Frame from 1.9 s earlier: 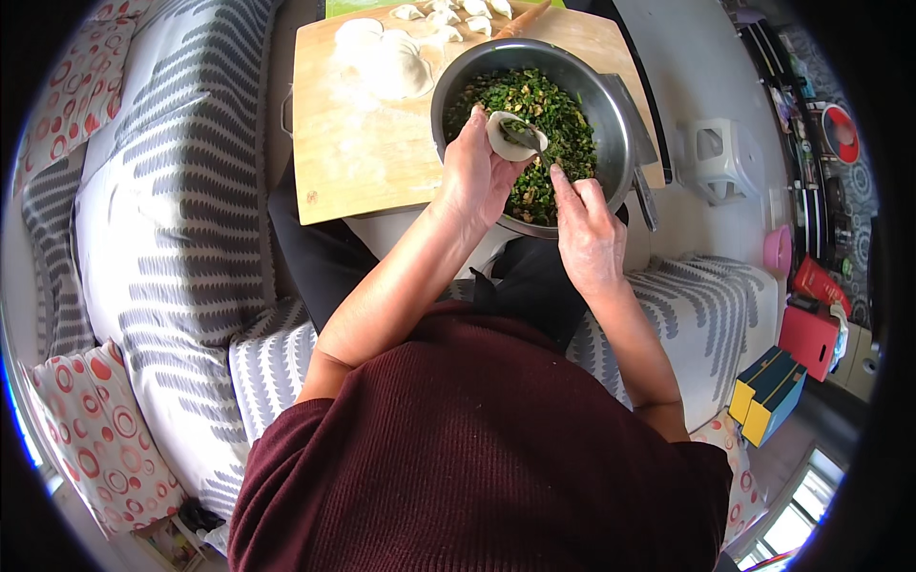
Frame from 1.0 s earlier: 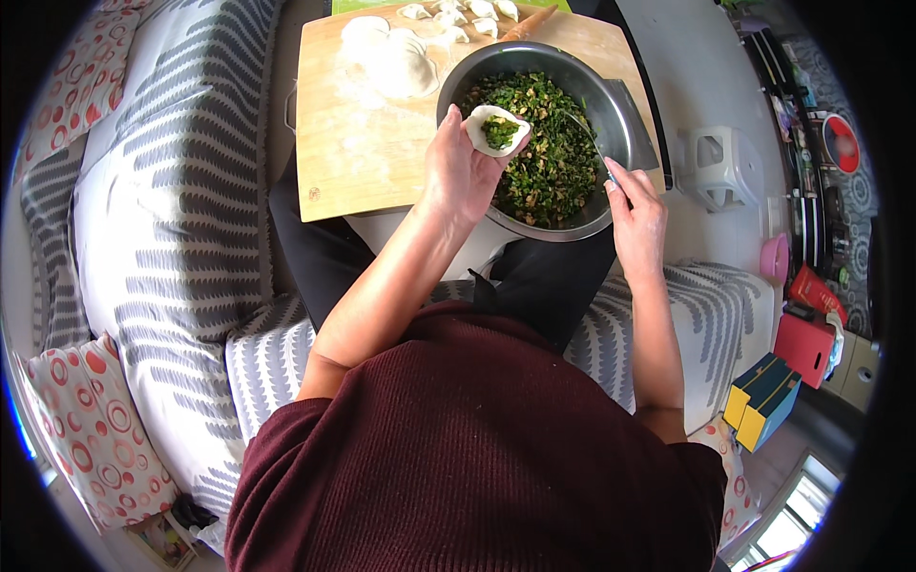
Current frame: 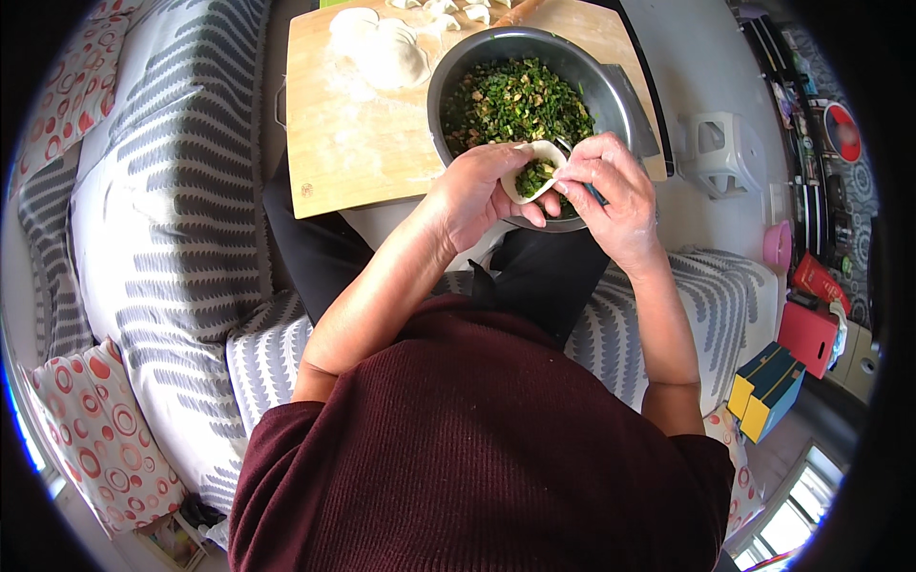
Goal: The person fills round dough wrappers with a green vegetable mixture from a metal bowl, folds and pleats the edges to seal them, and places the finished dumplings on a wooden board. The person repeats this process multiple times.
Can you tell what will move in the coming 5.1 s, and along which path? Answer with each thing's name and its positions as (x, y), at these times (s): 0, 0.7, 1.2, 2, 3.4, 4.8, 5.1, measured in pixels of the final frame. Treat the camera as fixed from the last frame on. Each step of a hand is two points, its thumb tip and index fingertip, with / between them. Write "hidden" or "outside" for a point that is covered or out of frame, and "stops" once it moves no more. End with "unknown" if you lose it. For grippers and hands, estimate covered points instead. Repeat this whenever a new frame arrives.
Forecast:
dumpling wrapper with green filling: (535, 172) (543, 182) (535, 169) (532, 159) (537, 157) (523, 167) (542, 203)
left hand: (521, 142)/(557, 163) (573, 190)/(581, 182) (558, 180)/(570, 174) (556, 170)/(567, 168) (551, 164)/(558, 151) (491, 125)/(541, 158) (542, 155)/(561, 210)
right hand: (562, 179)/(566, 170) (562, 173)/(567, 165) (556, 158)/(552, 147) (540, 150)/(538, 141) (573, 154)/(574, 139) (557, 140)/(482, 108) (568, 182)/(484, 127)

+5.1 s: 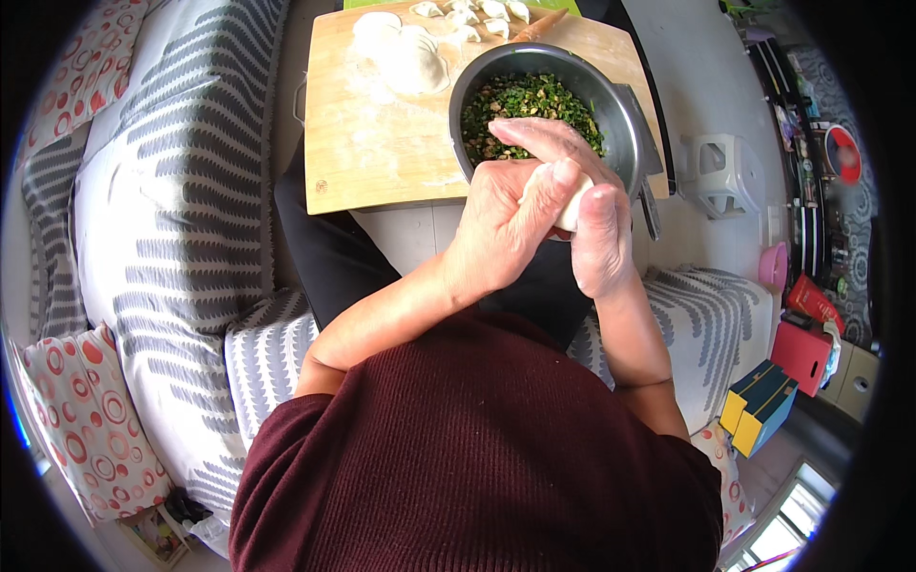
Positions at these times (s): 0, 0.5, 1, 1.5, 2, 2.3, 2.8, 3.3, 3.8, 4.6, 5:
metal spoon with blue handle: hidden hidden hidden (594, 192) (594, 192) (594, 192) (594, 192) (594, 192) (595, 182) (613, 167) (616, 166)
dumpling wrapper with green filling: (570, 203) (526, 141) (488, 143) (454, 4) (437, 19) stops
round white dumpling wrapper: hidden hidden hidden hidden hidden (422, 79) (420, 71) (476, 128) (489, 143) (493, 145) (519, 142)
left hand: (566, 162)/(578, 215) (479, 104)/(546, 160) (447, 97)/(524, 132) (368, 129)/(388, 126) (388, 133)/(402, 135) (390, 133)/(404, 135) (381, 124)/(405, 130) (433, 91)/(480, 94) (482, 127)/(485, 121) (484, 126)/(492, 120) (488, 106)/(520, 112)
right hand: (592, 186)/(514, 134) (510, 168)/(506, 110) (495, 139)/(486, 140) (454, 8)/(460, 7) (440, 13)/(445, 9) (425, 69)/(421, 61) (442, 66)/(441, 57) (475, 87)/(466, 73) (598, 196)/(600, 182) (623, 179)/(613, 169) (627, 177)/(613, 165)

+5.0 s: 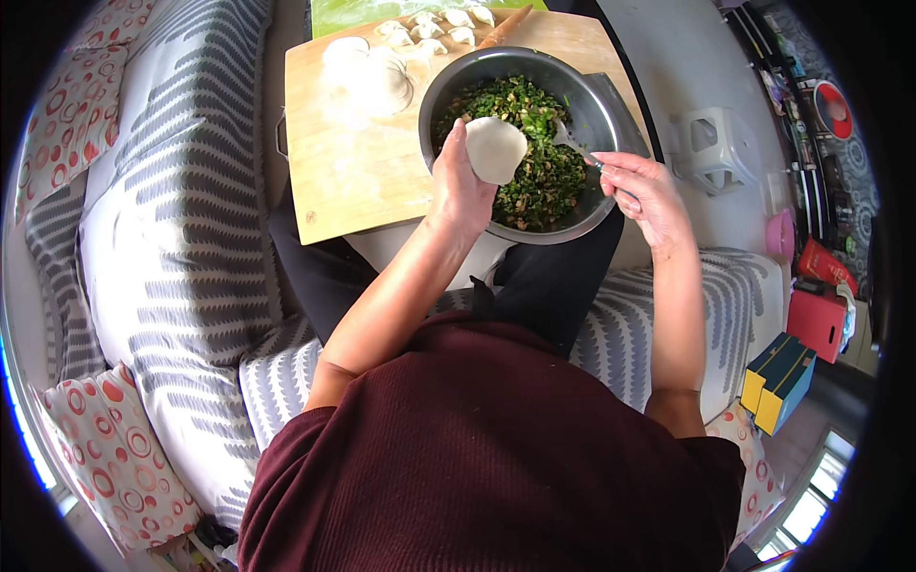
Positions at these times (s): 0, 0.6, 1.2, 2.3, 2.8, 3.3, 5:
metal spoon with blue handle: (591, 160) (522, 174) (603, 162) (562, 162) (526, 175) (549, 191) (552, 225)
round white dumpling wrapper: (492, 150) (502, 141) (493, 144) (499, 145) (493, 146) (482, 152) (513, 180)
left hand: (455, 119)/(490, 120) (454, 118)/(497, 111) (439, 122)/(492, 114) (448, 121)/(498, 113) (439, 123)/(491, 113) (430, 128)/(481, 118) (512, 158)/(539, 152)
right hand: (605, 169)/(591, 159) (537, 219)/(526, 182) (611, 173)/(608, 157) (577, 187)/(565, 165) (540, 213)/(532, 177) (558, 218)/(556, 193) (538, 171)/(547, 163)

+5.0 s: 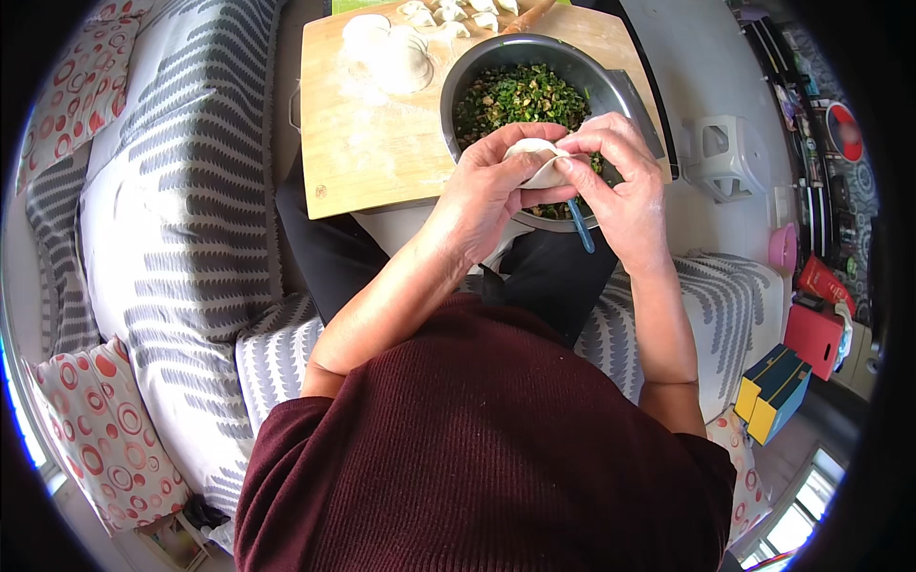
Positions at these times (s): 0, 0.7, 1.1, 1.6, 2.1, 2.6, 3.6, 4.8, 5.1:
round white dumpling wrapper: (538, 163) (543, 162) (543, 152) (540, 159) (539, 159) (530, 160) (535, 134) (540, 147) (543, 153)
left hand: (539, 141)/(565, 138) (529, 130)/(566, 141) (547, 156)/(560, 132) (553, 158)/(562, 144) (551, 156)/(563, 146) (552, 159)/(564, 158) (541, 143)/(546, 125) (566, 162)/(561, 132) (558, 171)/(551, 120)
right hand: (564, 156)/(574, 149) (556, 157)/(550, 139) (557, 138)/(549, 120) (541, 139)/(538, 131) (531, 141)/(523, 131) (515, 141)/(507, 127) (566, 148)/(574, 129) (569, 137)/(568, 128) (563, 132)/(561, 130)

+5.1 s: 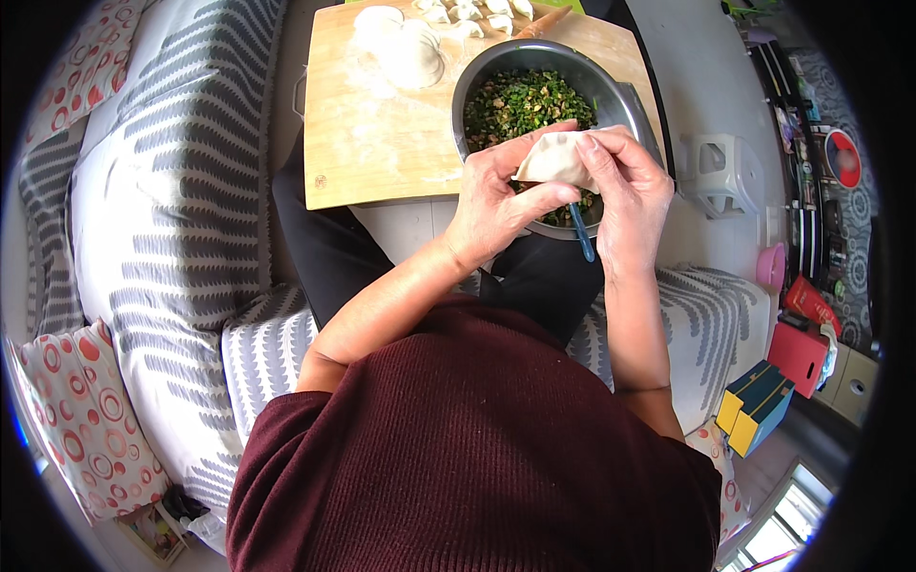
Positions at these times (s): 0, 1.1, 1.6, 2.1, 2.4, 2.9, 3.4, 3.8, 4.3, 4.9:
round white dumpling wrapper: (557, 162) (555, 186) (544, 156) (513, 150) (505, 143) (462, 124) (495, 14) outside outside outside
left hand: (572, 180)/(566, 130) (547, 136)/(569, 194) (508, 113)/(559, 172) (466, 89)/(543, 137) (444, 90)/(531, 131) (411, 89)/(486, 117) (360, 114)/(399, 114) (393, 134)/(402, 131) (399, 140)/(406, 137) (403, 139)/(410, 135)
right hand: (578, 142)/(576, 140) (580, 147)/(517, 133) (525, 161)/(517, 119) (521, 131)/(504, 127) (505, 127)/(498, 113) (473, 120)/(468, 108) (501, 2)/outside outside outside outside

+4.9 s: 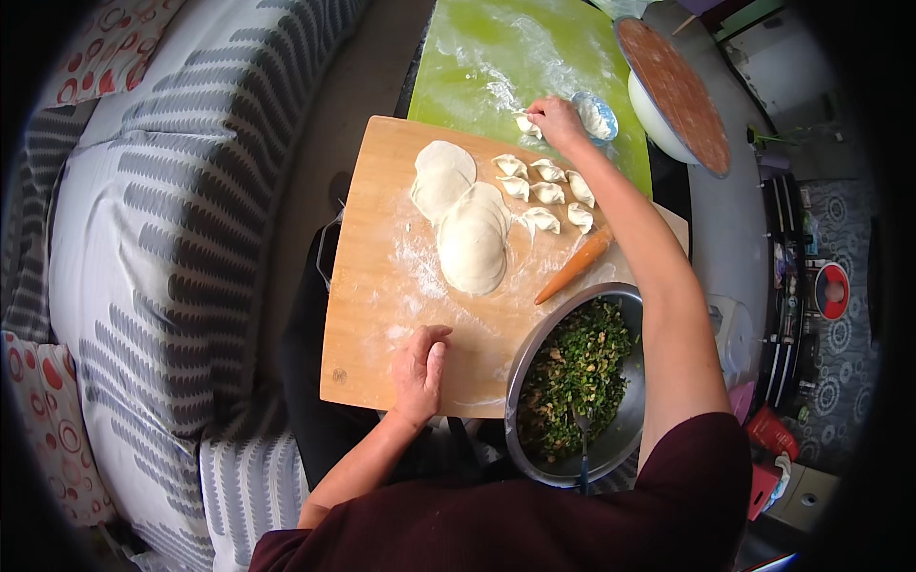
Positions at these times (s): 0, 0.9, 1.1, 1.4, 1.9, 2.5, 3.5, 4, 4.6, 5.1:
metal spoon with blue handle: (584, 450) (584, 450) (584, 450) (584, 450) (584, 450) (584, 450) (584, 450) (611, 422) (623, 410) (642, 428)
round white dumpling wrapper: hidden (476, 252) (477, 259) (489, 271) (459, 312) (457, 311) (516, 390) (518, 382) (519, 380) (537, 387)
round white dumpling wrapper: hidden hidden (479, 253) (492, 262) (468, 302) (484, 283) (426, 325) stops
left hand: (440, 344)/(446, 334) (449, 334)/(452, 326) (448, 331)/(451, 324) (441, 315)/(436, 289) (446, 321)/(455, 289) (444, 329)/(450, 290) (507, 378)/(535, 358) (521, 380)/(527, 358) (527, 388)/(526, 360) (538, 387)/(548, 366)
right hand: (527, 116)/(528, 112) (484, 224)/(487, 216) (492, 235)/(491, 229) (501, 263)/(488, 251) (475, 296)/(479, 284) (494, 275)/(491, 278) (611, 359)/(607, 345) (613, 432)/(619, 418) (626, 404)/(620, 406) (646, 418)/(637, 413)

